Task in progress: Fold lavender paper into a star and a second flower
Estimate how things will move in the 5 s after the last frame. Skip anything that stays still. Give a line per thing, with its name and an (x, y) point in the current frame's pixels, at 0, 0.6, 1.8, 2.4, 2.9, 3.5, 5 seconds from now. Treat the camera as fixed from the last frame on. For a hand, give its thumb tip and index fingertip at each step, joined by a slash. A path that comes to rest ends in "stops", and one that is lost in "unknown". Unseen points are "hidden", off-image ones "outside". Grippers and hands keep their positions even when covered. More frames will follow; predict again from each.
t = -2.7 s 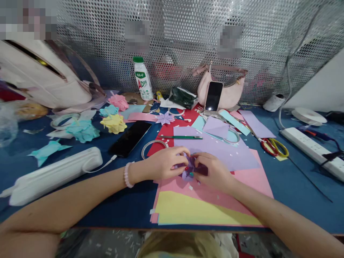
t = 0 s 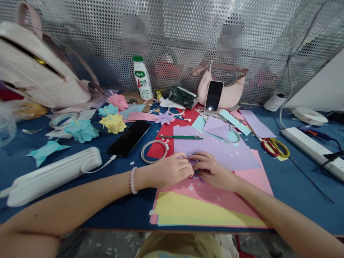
left hand: (189, 174)/(189, 178) (187, 183)/(194, 190) (183, 175)/(186, 176) (185, 173)/(185, 174) (187, 169)/(185, 172) (187, 167)/(184, 169) (182, 168)/(191, 164)
right hand: (203, 172)/(189, 175) (202, 172)/(190, 176) (200, 189)/(194, 186) (199, 181)/(200, 183) (203, 178)/(206, 180) (199, 172)/(202, 172) (203, 167)/(197, 166)

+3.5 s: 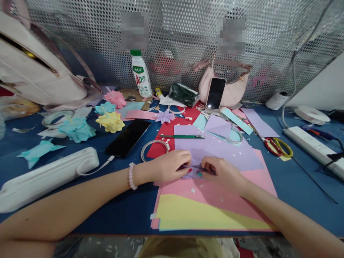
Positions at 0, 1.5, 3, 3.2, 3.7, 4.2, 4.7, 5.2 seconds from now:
lavender origami paper: (193, 171) (196, 168) (197, 172) (200, 172) (200, 169) (199, 163) (197, 158) (196, 162)
left hand: (188, 168)/(186, 170) (184, 170)/(193, 166) (192, 164)/(197, 164) (194, 168)/(199, 167) (195, 170)/(198, 169) (192, 168)/(195, 167) (186, 155)/(190, 153) (180, 164)/(188, 164)
right hand: (202, 173)/(205, 173) (206, 169)/(200, 168) (204, 165)/(201, 163) (205, 162)/(203, 163) (209, 160)/(206, 157) (208, 158)/(208, 155) (207, 157)/(206, 158) (209, 166)/(204, 169)

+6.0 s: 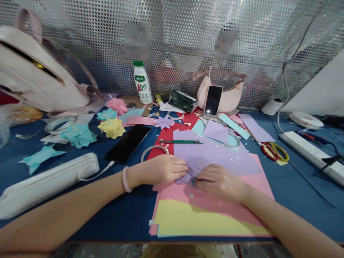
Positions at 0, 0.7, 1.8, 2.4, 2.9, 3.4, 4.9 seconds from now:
left hand: (181, 174)/(186, 174) (182, 174)/(186, 175) (188, 182)/(190, 182) (187, 181)/(193, 182) (187, 179)/(193, 182) (187, 180)/(193, 182) (187, 178)/(195, 173)
right hand: (198, 187)/(196, 187) (198, 196)/(199, 198) (196, 190)/(191, 187) (196, 189)/(191, 188) (196, 189)/(192, 189) (198, 187)/(192, 187) (210, 176)/(196, 172)

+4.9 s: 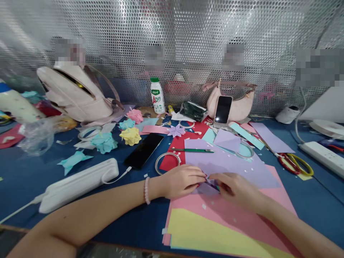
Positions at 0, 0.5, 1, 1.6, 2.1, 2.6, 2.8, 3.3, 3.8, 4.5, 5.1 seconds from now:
lavender origami paper: (209, 185) (208, 182) (205, 183) (202, 183) (201, 188) (198, 190) (201, 186) (207, 190) (203, 193) (201, 166) (198, 178)
left hand: (199, 187)/(207, 183) (201, 184)/(205, 184) (203, 182)/(206, 172) (201, 172)/(201, 178) (203, 176)/(200, 181) (201, 176)/(202, 177) (201, 180)/(206, 180) (202, 180)/(205, 179) (200, 182)/(199, 186) (199, 170)/(197, 154) (192, 170)/(194, 153)
right hand: (222, 187)/(208, 182) (219, 177)/(212, 177) (217, 170)/(211, 170) (210, 169)/(204, 167) (207, 172)/(201, 173) (211, 180)/(199, 176) (211, 175)/(203, 173) (213, 173)/(206, 174) (213, 182)/(202, 179) (220, 172)/(207, 166) (209, 181)/(206, 183)

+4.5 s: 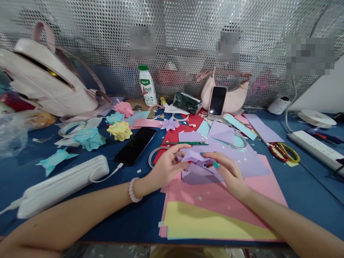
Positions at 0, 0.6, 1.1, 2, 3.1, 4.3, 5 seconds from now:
lavender origami paper: (196, 159) (194, 171) (197, 171) (194, 174) (196, 174) (195, 172) (202, 175)
left hand: (194, 163)/(191, 147) (187, 163)/(189, 147) (191, 178)/(194, 178) (191, 177)/(194, 173) (191, 176)/(193, 178) (191, 176)/(197, 177) (195, 191)/(198, 180)
right hand: (215, 164)/(202, 158) (204, 173)/(201, 175) (203, 170)/(199, 173) (204, 179)/(196, 180) (205, 177)/(201, 181) (205, 181)/(204, 183) (211, 185)/(204, 173)

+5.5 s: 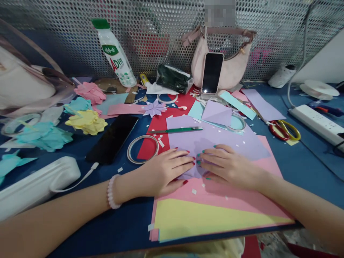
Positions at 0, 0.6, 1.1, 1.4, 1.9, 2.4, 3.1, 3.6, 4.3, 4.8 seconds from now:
lavender origami paper: (196, 166) (197, 172) (191, 170) (188, 169) (186, 168) (188, 165) (195, 170) (196, 172) (186, 171) (189, 169)
left hand: (186, 179)/(196, 168) (185, 177)/(196, 170) (188, 175)/(195, 160) (188, 176)/(196, 162) (188, 174)/(189, 164) (185, 176)/(193, 178) (184, 186)/(196, 185) (183, 180)/(195, 183) (178, 171)/(189, 177) (182, 179)/(189, 182)
right hand: (206, 177)/(199, 166) (203, 182)/(204, 180) (199, 180)/(200, 183) (196, 179)/(196, 180) (190, 181)/(191, 175) (199, 180)/(195, 181) (204, 177)/(198, 178) (201, 177)/(194, 178) (195, 176)/(191, 177) (196, 174)/(193, 177)

